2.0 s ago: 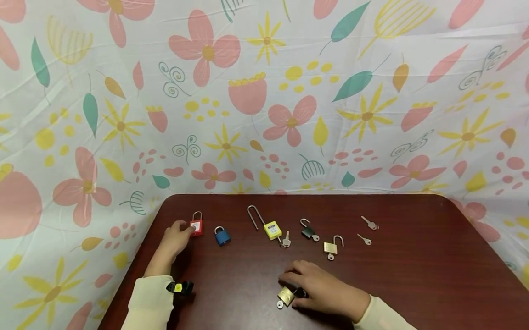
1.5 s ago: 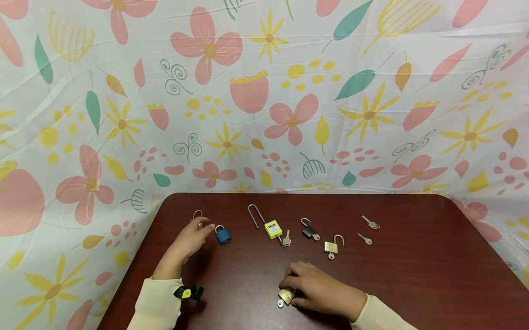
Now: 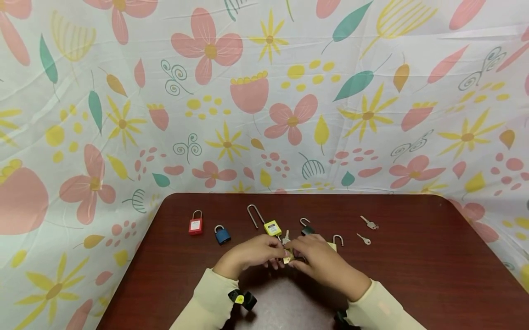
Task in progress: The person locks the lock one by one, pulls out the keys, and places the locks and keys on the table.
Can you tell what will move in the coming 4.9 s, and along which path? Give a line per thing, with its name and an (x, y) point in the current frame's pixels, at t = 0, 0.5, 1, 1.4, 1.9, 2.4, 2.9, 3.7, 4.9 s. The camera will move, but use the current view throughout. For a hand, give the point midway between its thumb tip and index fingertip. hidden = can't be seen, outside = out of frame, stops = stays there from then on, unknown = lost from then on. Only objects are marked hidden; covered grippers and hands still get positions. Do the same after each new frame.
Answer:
small brass padlock: (288, 256) (288, 245) (286, 235) (285, 232) (290, 238) (290, 236) (290, 236) (290, 237) (282, 225)
left hand: (295, 258) (297, 246) (294, 235) (294, 233) (299, 239) (300, 239) (301, 238) (301, 239) (292, 222)
right hand: (295, 257) (296, 246) (305, 225) (305, 227) (305, 226) (304, 226) (303, 226) (301, 229) (295, 236)

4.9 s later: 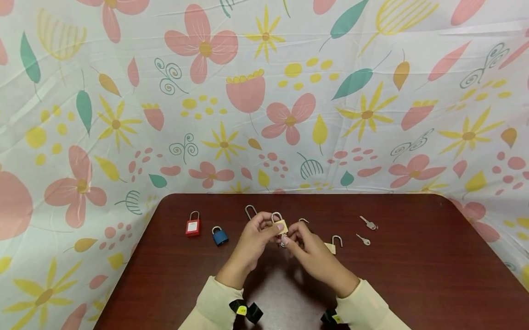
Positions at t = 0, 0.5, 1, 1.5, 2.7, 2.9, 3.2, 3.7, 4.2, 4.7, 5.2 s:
small brass padlock: (280, 226) (281, 227) (282, 227) (282, 227) (268, 222) (259, 216) (250, 212) (231, 206) (212, 207) (198, 218) (197, 237)
small silver key: (283, 237) (286, 235) (288, 234) (288, 234) (294, 225) (299, 220) (302, 216) (319, 204) (333, 201) (336, 205) (336, 218)
left hand: (290, 223) (287, 223) (287, 224) (286, 223) (276, 218) (266, 213) (258, 207) (238, 201) (217, 204) (204, 213) (206, 233)
right hand: (293, 238) (294, 244) (295, 242) (294, 241) (301, 232) (305, 225) (310, 223) (329, 208) (343, 202) (347, 206) (347, 217)

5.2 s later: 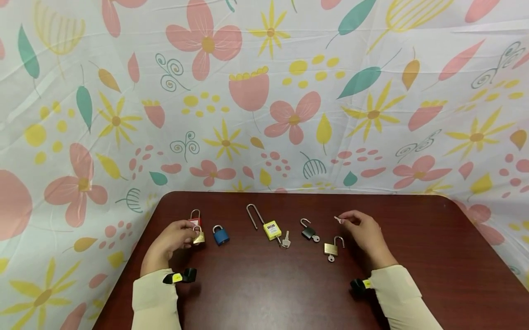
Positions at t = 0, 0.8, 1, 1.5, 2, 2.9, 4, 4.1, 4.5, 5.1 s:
small brass padlock: (198, 237) (198, 250) stops
small silver key: (338, 219) (340, 228) stops
larger brass padlock: (331, 248) (331, 248) (331, 248) (331, 248) (330, 249) (329, 249) (322, 241) (321, 239) (314, 240) (300, 251)
round-headed silver key: (331, 258) (331, 258) (331, 258) (331, 258) (331, 258) (327, 258) (321, 251) (319, 249) (312, 251) (298, 261)
left hand: (206, 232) (205, 247) (205, 247) (205, 247) (203, 247) (202, 223) (273, 226) (276, 228) (297, 237) (308, 250)
right hand: (350, 218) (352, 228) (351, 229) (347, 229) (344, 238) (348, 240) (340, 229) (339, 228) (332, 228) (316, 236)

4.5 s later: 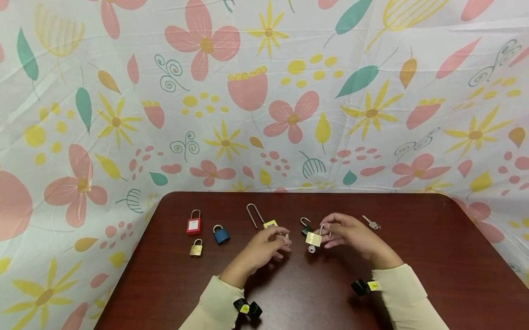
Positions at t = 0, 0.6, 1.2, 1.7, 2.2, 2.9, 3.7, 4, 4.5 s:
larger brass padlock: (313, 239) (299, 250) (296, 248) (295, 247) (295, 247) (294, 246) (293, 245) (294, 247) (288, 236)
round-headed silver key: (312, 249) (298, 260) (294, 258) (291, 256) (290, 255) (289, 255) (288, 254) (290, 258) (290, 247)
left hand: (297, 236) (307, 249) (305, 246) (304, 245) (304, 244) (304, 242) (302, 242) (303, 246) (298, 236)
right hand: (331, 227) (316, 235) (314, 234) (309, 233) (306, 230) (305, 228) (300, 231) (299, 232) (295, 234)

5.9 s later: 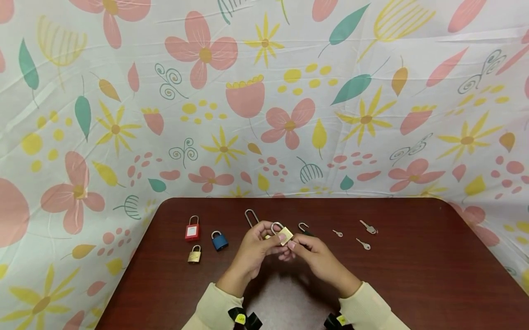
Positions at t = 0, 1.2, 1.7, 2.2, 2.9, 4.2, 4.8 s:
larger brass padlock: (284, 236) (272, 227) (246, 220) (220, 235) (205, 274) (201, 280) (200, 281)
round-headed silver key: (290, 244) (290, 233) (305, 231) (325, 235) (338, 251) (343, 256) hidden
left hand: (291, 234) (280, 224) (251, 214) (226, 226) (217, 263) (212, 270) (211, 270)
right hand: (296, 249) (300, 243) (312, 236) (331, 240) (347, 259) (358, 260) (340, 245)

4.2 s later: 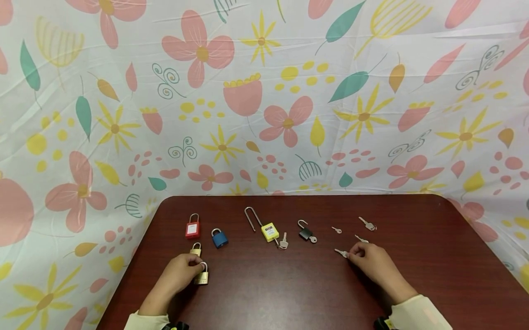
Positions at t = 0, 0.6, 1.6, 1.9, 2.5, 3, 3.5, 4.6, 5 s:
black padlock with key: (305, 234) (305, 234) (306, 234) (306, 234) (307, 232) (307, 232) (297, 227) (289, 234) (284, 233)
left hand: (212, 267) (212, 268) (212, 268) (212, 269) (210, 257) (222, 247) (249, 233) (282, 233) (282, 233)
right hand: (357, 256) (338, 242) (313, 237) (313, 235) (315, 234) (314, 233) (307, 229) (300, 234) (295, 234)

